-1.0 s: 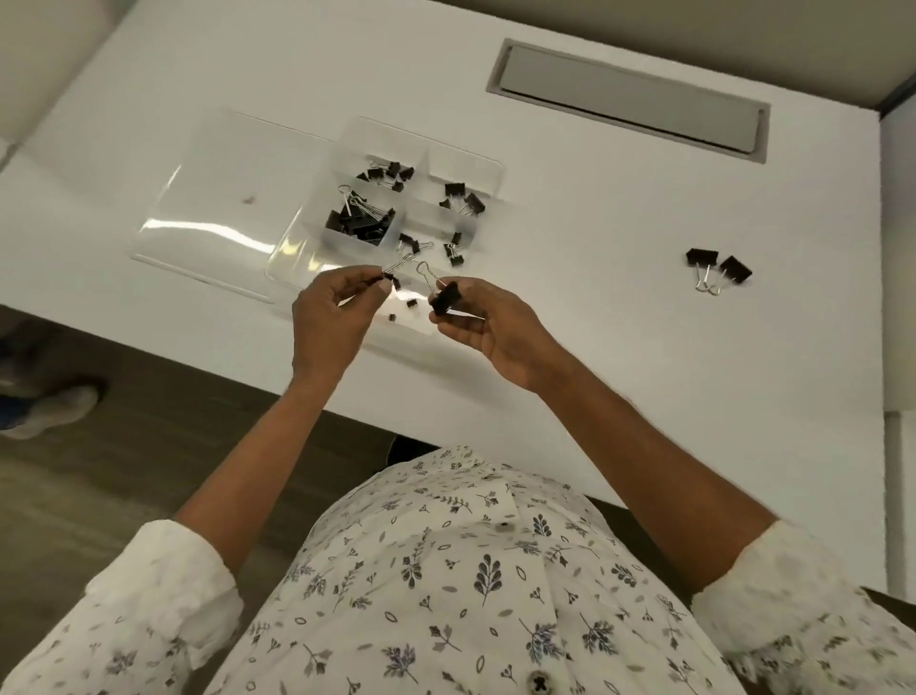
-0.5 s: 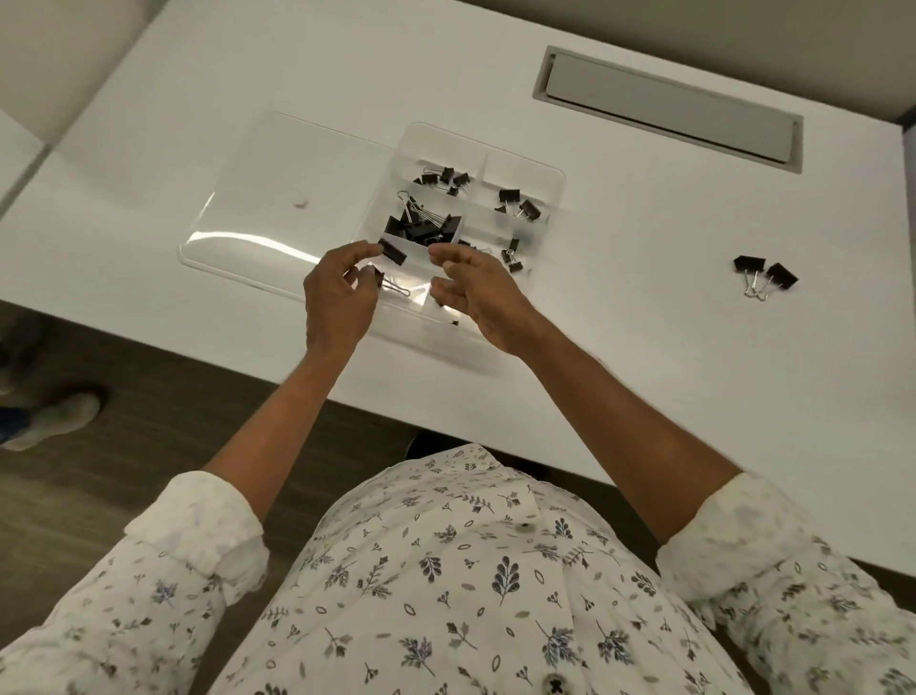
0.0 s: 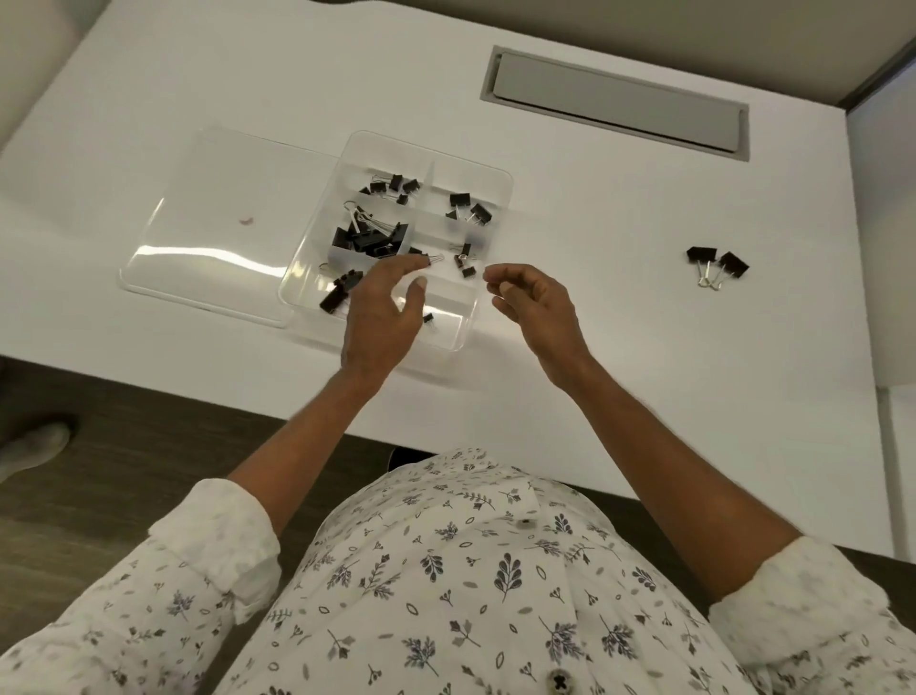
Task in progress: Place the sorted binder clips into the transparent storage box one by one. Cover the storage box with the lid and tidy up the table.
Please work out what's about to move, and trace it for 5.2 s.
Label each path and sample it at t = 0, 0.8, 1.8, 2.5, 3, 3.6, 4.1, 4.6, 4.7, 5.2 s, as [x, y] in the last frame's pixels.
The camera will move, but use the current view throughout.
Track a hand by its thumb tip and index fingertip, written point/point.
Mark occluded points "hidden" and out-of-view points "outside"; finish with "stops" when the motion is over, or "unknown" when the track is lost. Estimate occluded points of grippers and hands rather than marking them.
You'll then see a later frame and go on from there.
black binder clip: [701, 257] [701, 257] [644, 295] [546, 313] [362, 281] [321, 277] stops
black binder clip: [731, 265] [731, 265] [721, 332] [623, 316] [425, 294] [347, 279] stops
clear plastic lid: [236, 225] [236, 225] [236, 225] [236, 225] [236, 225] [236, 225] [250, 221] [192, 173] [200, 156] [410, 228]
left hand: [426, 279]/[431, 259] [673, 296]/[679, 276] [653, 308]/[655, 290] [558, 318]/[554, 314] [366, 280]/[361, 265] [252, 284]/[253, 258] [185, 278]/[130, 246] [87, 171]/[86, 155] [112, 147]/[109, 124] [313, 269]/[295, 225]
right hand: [515, 293]/[497, 277] [741, 319]/[723, 281] [742, 346]/[730, 320] [653, 315]/[639, 314] [437, 284]/[422, 288] [327, 273]/[321, 263] [221, 306]/[224, 267] [160, 184]/[201, 206] [186, 101]/[223, 151] [440, 246]/[476, 224]

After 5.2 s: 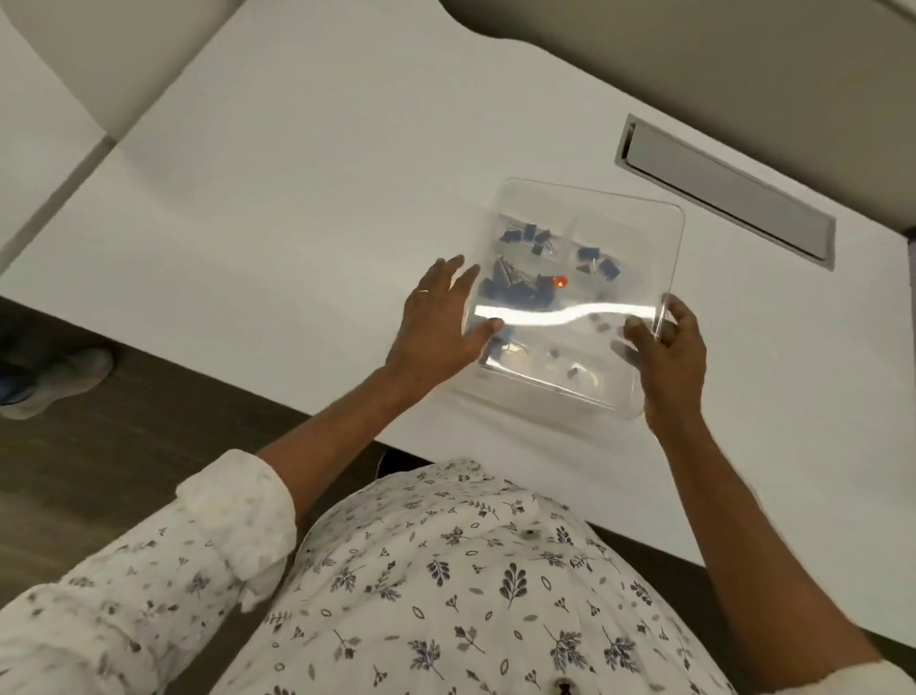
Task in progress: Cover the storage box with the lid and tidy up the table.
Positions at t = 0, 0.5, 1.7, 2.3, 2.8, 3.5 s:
clear compartment storage box: [561, 301] [558, 309] [549, 315] stops
left hand: [499, 322]/[478, 272] [506, 321]/[497, 275] [556, 334]/[527, 275] [569, 256]/[554, 201] [574, 279]/[572, 227] [556, 339]/[562, 288]
right hand: [627, 324]/[655, 306] [619, 334]/[638, 314] [559, 361]/[586, 326] [582, 280]/[632, 246] [564, 327]/[614, 289] [559, 338]/[598, 303]

